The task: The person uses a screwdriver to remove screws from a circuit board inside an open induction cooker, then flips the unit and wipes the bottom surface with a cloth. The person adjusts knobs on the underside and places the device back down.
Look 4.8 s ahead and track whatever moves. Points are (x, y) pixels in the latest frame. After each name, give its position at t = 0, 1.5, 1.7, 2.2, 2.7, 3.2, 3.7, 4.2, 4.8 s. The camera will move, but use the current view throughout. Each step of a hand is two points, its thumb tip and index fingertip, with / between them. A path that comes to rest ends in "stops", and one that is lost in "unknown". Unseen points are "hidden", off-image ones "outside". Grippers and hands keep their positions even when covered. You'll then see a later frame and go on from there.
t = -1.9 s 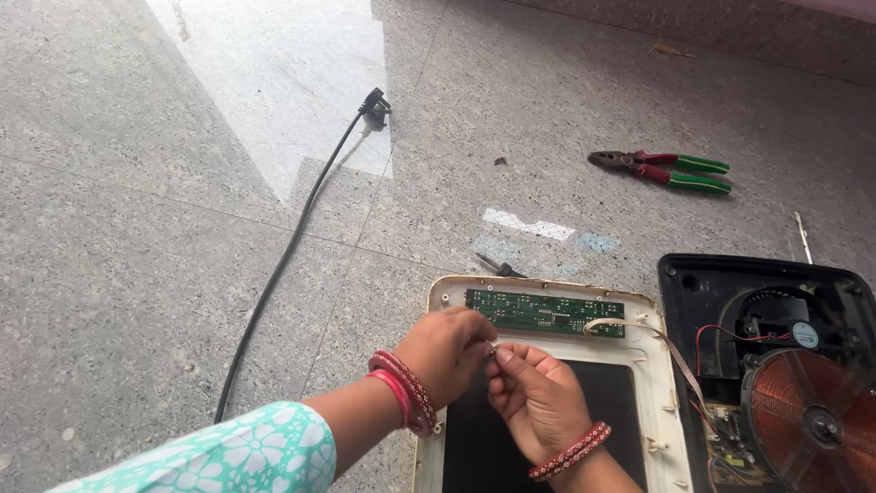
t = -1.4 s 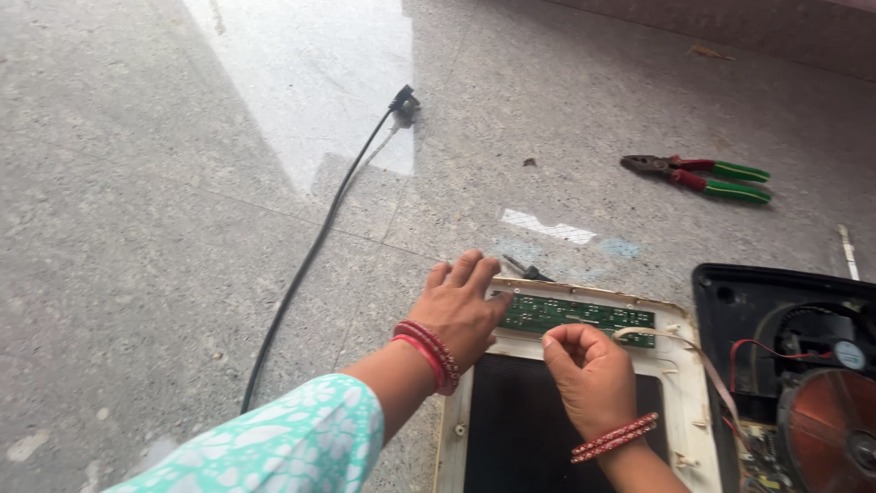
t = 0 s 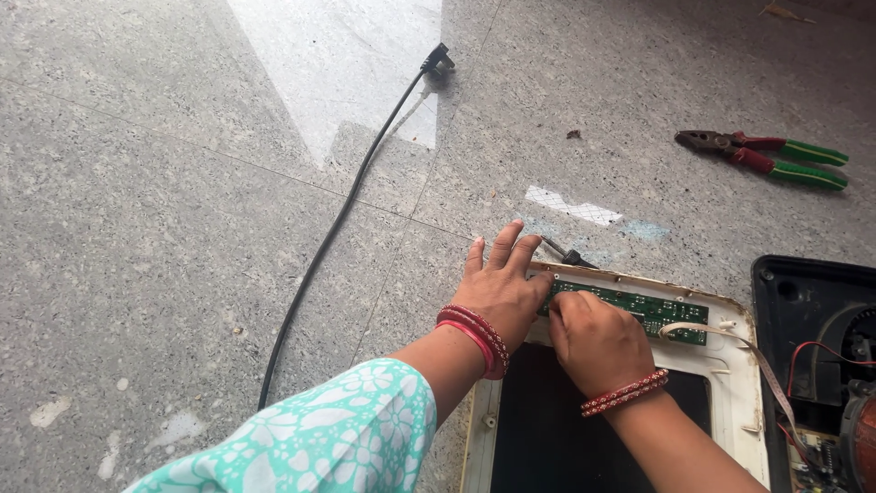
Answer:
black-handled screwdriver: (575, 259) (575, 259) (575, 259) (575, 259) (575, 259) (575, 259) (575, 259) (569, 251) (687, 230)
left hand: (532, 300)/(546, 277) (533, 305)/(547, 279) (531, 305)/(545, 277) (529, 313)/(545, 277) (528, 316)/(545, 276) (534, 310)/(549, 273) (536, 314)/(549, 274) (536, 321)/(551, 264) (531, 320)/(550, 267)
right hand: (552, 311)/(559, 309) (556, 313)/(563, 310) (554, 313)/(569, 317) (552, 310)/(562, 314) (551, 312)/(559, 312) (554, 308)/(566, 310) (573, 287)/(583, 278) (567, 260)/(580, 258) (741, 201)/(703, 209)

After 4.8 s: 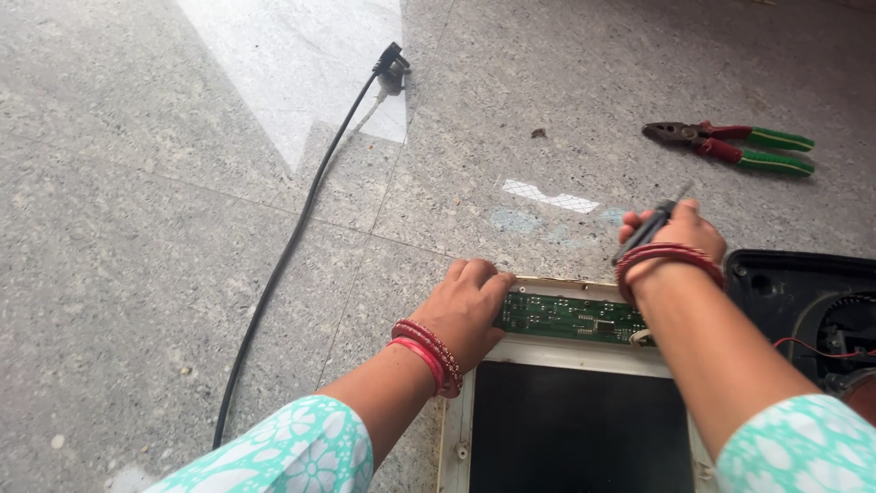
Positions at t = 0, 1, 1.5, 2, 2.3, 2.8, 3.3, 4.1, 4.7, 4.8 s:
black-handled screwdriver: (649, 229) (570, 351) (600, 347) (530, 345) (346, 346) (375, 336) (409, 339) (439, 327) (385, 280) (349, 262)
left hand: (496, 333)/(512, 276) (474, 331)/(492, 288) (509, 339)/(532, 289) (429, 329)/(455, 280) (268, 215)/(272, 201) (364, 371)/(384, 298) (362, 390)/(370, 306) (447, 356)/(440, 333) (399, 301)/(394, 291) (370, 280)/(364, 272)
right hand: (700, 196)/(664, 206) (573, 368)/(571, 335) (607, 342)/(610, 339) (555, 331)/(552, 337) (373, 381)/(351, 376) (368, 339)/(379, 332) (431, 309)/(439, 319) (544, 340)/(551, 340) (503, 337)/(504, 335) (440, 364)/(431, 351)

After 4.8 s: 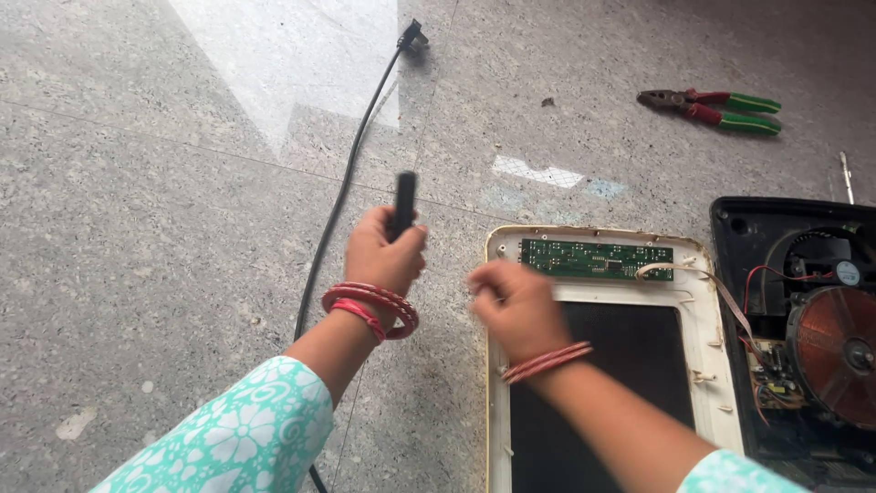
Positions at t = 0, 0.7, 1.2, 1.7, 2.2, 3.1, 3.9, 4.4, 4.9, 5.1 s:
black-handled screwdriver: (402, 212) (427, 232) (422, 230) (398, 226) (413, 231) (410, 228) (508, 270) (599, 246) (584, 260) (585, 260)
left hand: (422, 227)/(413, 222) (441, 251)/(435, 242) (438, 250)/(429, 241) (410, 246)/(406, 238) (423, 252)/(420, 241) (427, 228)/(420, 246) (504, 296)/(510, 253) (503, 268)/(522, 232) (508, 282)/(523, 239) (510, 281)/(522, 239)
right hand: (484, 297)/(475, 287) (520, 286)/(525, 286) (526, 283)/(531, 284) (493, 270)/(489, 263) (497, 277)/(503, 275) (394, 388)/(395, 381) (526, 257)/(522, 254) (610, 256)/(614, 232) (593, 271)/(589, 250) (591, 272)/(589, 248)

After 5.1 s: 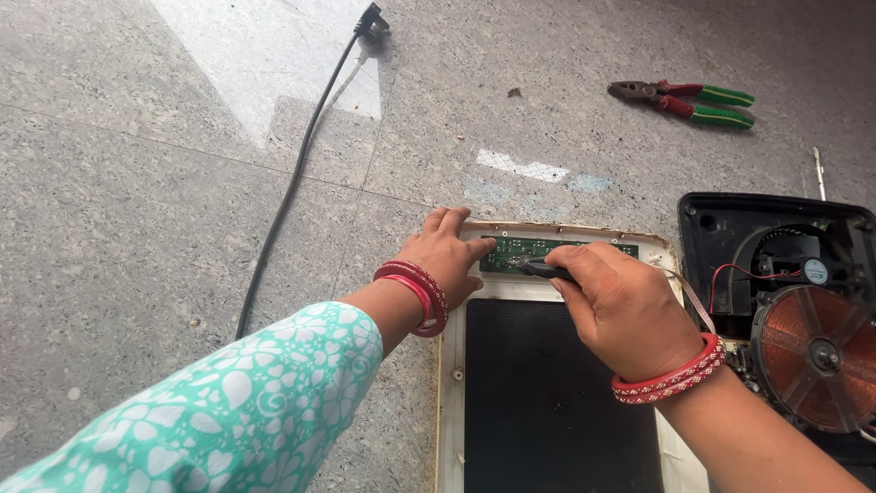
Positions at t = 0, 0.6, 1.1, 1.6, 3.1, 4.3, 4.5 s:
black-handled screwdriver: (550, 270) (546, 269) (540, 269) (529, 255) (538, 249) (524, 257) (519, 259)
left hand: (479, 287)/(492, 243) (480, 288)/(491, 241) (478, 289)/(491, 242) (471, 305)/(482, 222) (457, 300)/(478, 235) (455, 303)/(478, 240) (455, 301)/(482, 241)
right hand: (556, 283)/(554, 258) (549, 282)/(548, 256) (547, 282)/(545, 257) (511, 270)/(544, 254) (531, 256)/(560, 222) (527, 278)/(536, 240) (528, 273)/(543, 251)

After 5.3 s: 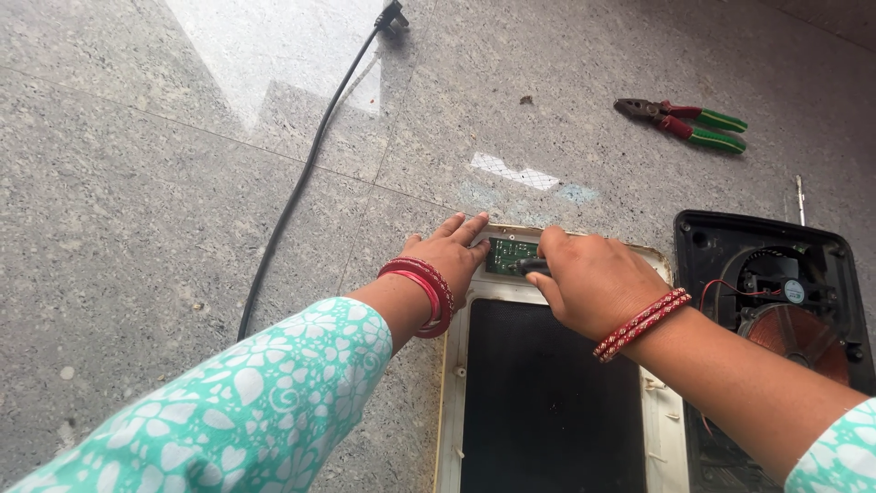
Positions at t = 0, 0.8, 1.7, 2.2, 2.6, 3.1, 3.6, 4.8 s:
left hand: (457, 302)/(489, 245) (456, 293)/(490, 244) (460, 305)/(489, 227) stops
right hand: (533, 279)/(557, 259) (533, 283)/(553, 266) (540, 274)/(541, 247) (536, 276)/(536, 249) (536, 273)/(535, 247) (531, 276)/(532, 249) (532, 265)/(541, 245) (525, 262)/(547, 248)

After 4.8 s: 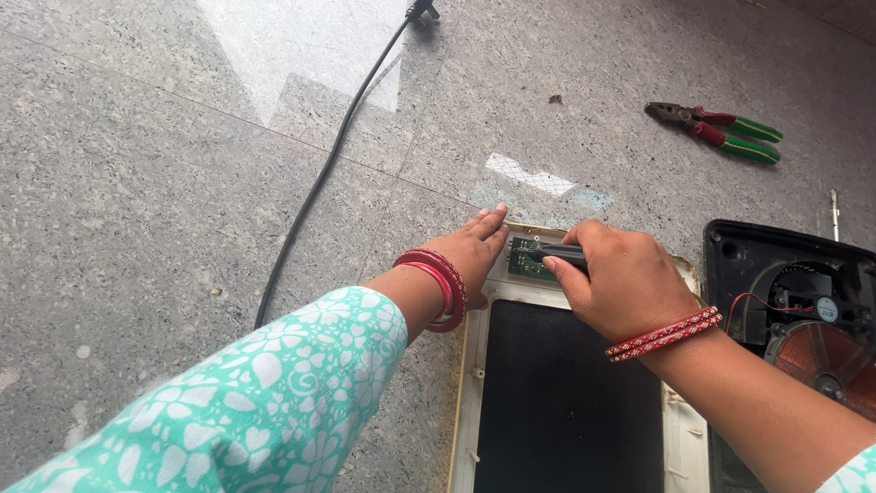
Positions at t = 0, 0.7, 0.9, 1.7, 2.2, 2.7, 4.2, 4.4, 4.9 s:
black-handled screwdriver: (561, 253) (564, 252) (567, 253) (558, 249) (554, 254) (554, 242) (549, 237) (557, 232) (546, 244)
right hand: (550, 263)/(572, 250) (552, 258)/(580, 252) (555, 257)/(582, 252) (551, 267)/(578, 228) (550, 270)/(574, 238) (546, 255)/(586, 240) (541, 254)/(566, 235) (537, 242)/(584, 251) (546, 262)/(571, 242)

